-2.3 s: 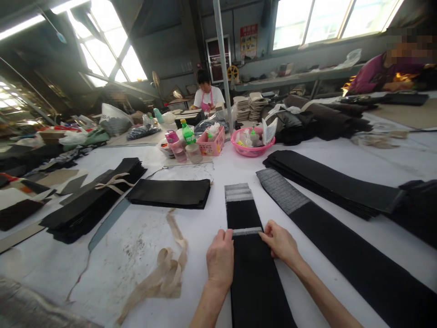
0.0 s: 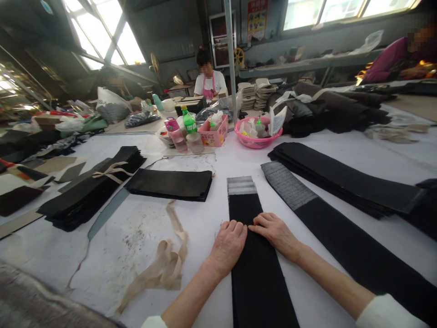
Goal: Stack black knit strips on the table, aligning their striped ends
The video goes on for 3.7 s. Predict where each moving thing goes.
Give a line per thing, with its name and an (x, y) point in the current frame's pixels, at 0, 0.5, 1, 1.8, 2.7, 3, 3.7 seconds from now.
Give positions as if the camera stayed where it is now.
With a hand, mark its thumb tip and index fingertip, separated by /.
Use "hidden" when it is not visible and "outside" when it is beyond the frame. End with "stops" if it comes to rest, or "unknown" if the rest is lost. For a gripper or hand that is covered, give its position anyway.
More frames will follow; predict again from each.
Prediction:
black knit strip with grey striped end: (259, 275) (260, 276) (260, 275) (263, 280) (262, 283) (261, 283) (260, 290)
left hand: (243, 234)/(247, 228) (239, 235)/(244, 229) (234, 239)/(239, 231) (239, 239)/(244, 235) (245, 244)/(250, 236) (237, 245)/(243, 234) (229, 250)/(233, 246)
right hand: (255, 231)/(248, 229) (257, 232)/(247, 228) (263, 231)/(253, 229) (274, 236)/(263, 232) (269, 235)/(254, 230) (270, 237)/(255, 230) (253, 236)/(253, 234)

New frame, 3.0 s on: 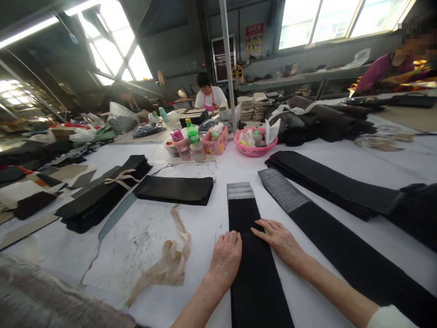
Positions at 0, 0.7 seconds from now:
left hand: (235, 244)/(240, 234) (228, 248)/(231, 244)
right hand: (265, 236)/(252, 229) (250, 236)/(250, 233)

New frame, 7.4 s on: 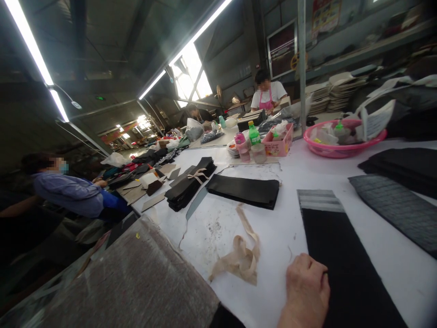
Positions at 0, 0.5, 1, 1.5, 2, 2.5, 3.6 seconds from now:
black knit strip with grey striped end: hidden hidden (364, 311) (355, 297) hidden hidden hidden
black knit strip with grey striped end: (328, 232) (328, 232) (328, 232) (335, 250) (337, 252) (336, 253) (340, 265)

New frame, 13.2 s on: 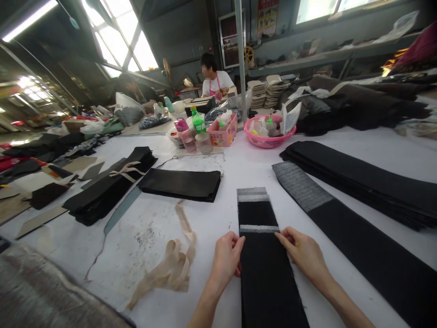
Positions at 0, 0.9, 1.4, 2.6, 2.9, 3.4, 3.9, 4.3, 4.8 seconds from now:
black knit strip with grey striped end: (268, 278) (267, 273) (268, 269) (267, 272) (267, 272) (268, 273) (268, 280) (270, 282) (268, 284)
left hand: (244, 237)/(241, 247) (245, 236)/(242, 247) (246, 235)/(242, 249) (244, 235)/(242, 248) (244, 234)/(241, 247) (244, 235)/(241, 248) (240, 238)/(239, 239) (253, 244)/(259, 230) (240, 242)/(247, 236)
right hand: (277, 233)/(283, 244) (278, 232)/(283, 243) (280, 231)/(284, 242) (278, 232)/(283, 242) (278, 232)/(283, 241) (279, 232)/(285, 241) (281, 233)/(285, 237) (272, 244)/(262, 231) (281, 236)/(276, 229)

